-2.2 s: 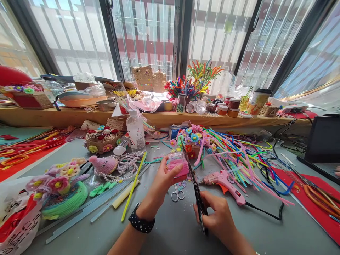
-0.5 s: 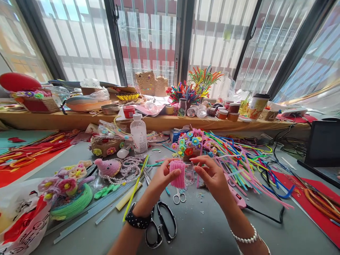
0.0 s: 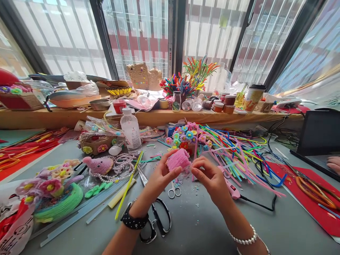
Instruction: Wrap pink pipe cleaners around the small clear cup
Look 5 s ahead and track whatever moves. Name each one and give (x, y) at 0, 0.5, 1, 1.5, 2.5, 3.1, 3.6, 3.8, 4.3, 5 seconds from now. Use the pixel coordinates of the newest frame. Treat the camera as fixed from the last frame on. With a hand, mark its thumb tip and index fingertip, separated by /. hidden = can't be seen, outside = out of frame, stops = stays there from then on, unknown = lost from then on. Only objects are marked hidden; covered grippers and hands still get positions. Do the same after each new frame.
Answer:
small clear cup wrapped in pink pipe cleaners: (178, 161) (182, 164) (181, 165) (181, 165) (182, 166) (185, 164) (161, 145) (158, 145) (158, 145) (179, 155)
pink pipe cleaner: (196, 149) (196, 149) (196, 149) (196, 149) (196, 149) (196, 149) (195, 154) (195, 151) (190, 123) hidden
left hand: (184, 166)/(181, 151) (185, 169)/(184, 153) (185, 172)/(184, 155) (185, 171)/(183, 156) (186, 174)/(182, 157) (185, 179)/(181, 157) (159, 154)/(157, 145) (155, 152)/(153, 145) (154, 152)/(152, 145) (180, 171)/(171, 148)
right hand: (191, 169)/(192, 172) (193, 168)/(192, 173) (192, 168)/(191, 173) (190, 168)/(189, 173) (190, 168)/(191, 175) (195, 164)/(194, 171) (194, 160)/(191, 161) (194, 155)/(192, 158) (196, 130)/(192, 131) (188, 155)/(188, 159)

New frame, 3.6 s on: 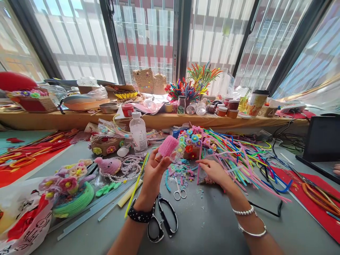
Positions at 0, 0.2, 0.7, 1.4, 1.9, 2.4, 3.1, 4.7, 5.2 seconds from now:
small clear cup wrapped in pink pipe cleaners: (169, 147) (166, 147) (166, 147) (186, 157) (181, 158) (177, 154) (173, 154) (168, 151) (169, 152)
pink pipe cleaner: (200, 157) (201, 154) (195, 127) hidden hidden hidden hidden hidden hidden
left hand: (168, 155)/(164, 147) (165, 154)/(162, 147) (164, 153)/(160, 147) (187, 172)/(179, 150) (187, 167)/(178, 151) (182, 166)/(169, 150) (181, 163)/(164, 151) (175, 156)/(168, 153) (175, 156)/(168, 152)
right hand: (199, 163)/(196, 164) (200, 158)/(197, 161) (202, 134)/(197, 135) (196, 157)/(195, 161) (196, 159)/(191, 157) (192, 180)/(185, 147) (190, 185)/(183, 153) unknown

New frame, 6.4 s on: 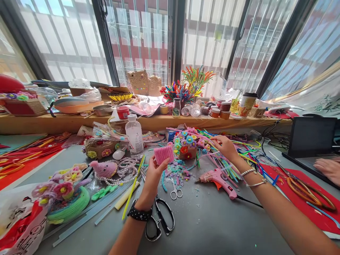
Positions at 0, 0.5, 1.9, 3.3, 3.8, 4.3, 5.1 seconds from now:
small clear cup wrapped in pink pipe cleaners: (164, 154) (166, 153) (164, 162) (182, 174) (182, 174) (182, 172) (184, 174)
pink pipe cleaner: (206, 139) (201, 133) (172, 154) (182, 208) (189, 207) (185, 208) (191, 209)
left hand: (170, 158)/(162, 153) (170, 158)/(167, 155) (174, 160)/(166, 154) (189, 176)/(180, 162) (194, 178)/(178, 162) (191, 171)/(177, 159) (195, 182)/(181, 158)
right hand: (214, 140)/(210, 140) (204, 133)/(204, 136) (176, 186)/(179, 193) (191, 167)/(191, 170) (189, 170)/(189, 161) (189, 171)/(188, 159) (190, 172)/(189, 160)

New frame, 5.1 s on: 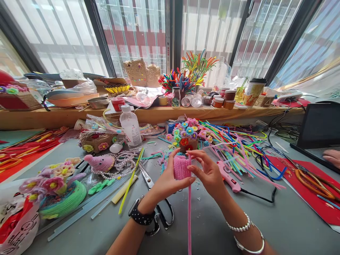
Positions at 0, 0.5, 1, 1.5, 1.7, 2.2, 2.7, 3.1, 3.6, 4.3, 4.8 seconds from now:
small clear cup wrapped in pink pipe cleaners: (182, 168) (182, 167) (182, 167) (182, 167) (183, 168) (183, 168) (183, 168) (184, 170) (184, 170) (182, 172) (171, 157)
pink pipe cleaner: (190, 205) (190, 205) (188, 205) (188, 205) (188, 205) (188, 205) (188, 206) (187, 208) (188, 208) (200, 212) (203, 175)
left hand: (194, 176)/(180, 150) (193, 172)/(178, 150) (192, 174)/(179, 148) (192, 175)/(178, 149) (192, 175)/(178, 149) (193, 175)/(179, 150) (193, 175)/(178, 150) (195, 180)/(181, 150) (196, 180)/(183, 154) (191, 171)/(184, 158) (174, 155)/(172, 148)
right hand: (189, 166)/(187, 153) (191, 164)/(188, 155) (189, 164)/(186, 156) (190, 165)/(185, 159) (189, 165)/(185, 160) (191, 164)/(190, 157) (190, 164)/(189, 163) (191, 164)/(193, 171) (191, 162)/(192, 169) (190, 165)/(190, 167) (210, 148)/(206, 150)

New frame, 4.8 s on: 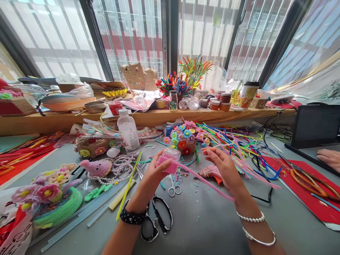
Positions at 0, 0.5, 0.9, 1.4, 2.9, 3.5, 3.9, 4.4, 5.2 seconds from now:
small clear cup wrapped in pink pipe cleaners: (169, 161) (173, 163) (182, 164) (181, 164) (166, 153) (164, 152) (169, 153) (172, 156) (173, 158)
pink pipe cleaner: (201, 178) (213, 160) (219, 162) (211, 158) (173, 127) (171, 129) (179, 127) (189, 135) (190, 139)
pink hot glue gun: (214, 172) (214, 172) (214, 172) (214, 172) (217, 173) (214, 164) (210, 147) (208, 149) (208, 149)
left hand: (172, 159)/(170, 151) (176, 159)/(174, 156) (179, 162)/(180, 157) (180, 163)/(178, 157) (158, 152)/(163, 145) (158, 152)/(160, 144) (164, 154)/(162, 150) (172, 156)/(165, 153) (175, 157)/(167, 153)
right hand: (207, 151)/(203, 152) (187, 176)/(184, 156) (185, 174)/(186, 151) (196, 161)/(193, 151) (214, 177)/(223, 180) (217, 171)/(217, 170) (207, 156)/(213, 153) (202, 156)/(212, 152) (205, 158)/(213, 155)

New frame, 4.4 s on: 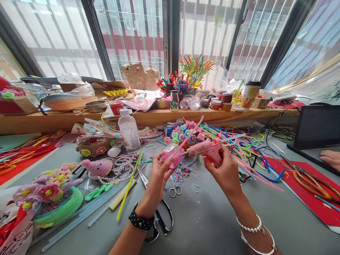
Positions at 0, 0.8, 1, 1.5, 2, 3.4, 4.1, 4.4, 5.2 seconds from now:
right hand: (204, 156)/(213, 152) (206, 158)/(214, 155) (207, 159)/(215, 156) (210, 158)/(217, 157) (211, 157)/(219, 156) (208, 155)/(217, 154) (209, 156)/(218, 155) (212, 156)/(219, 154) (215, 156)/(221, 155)

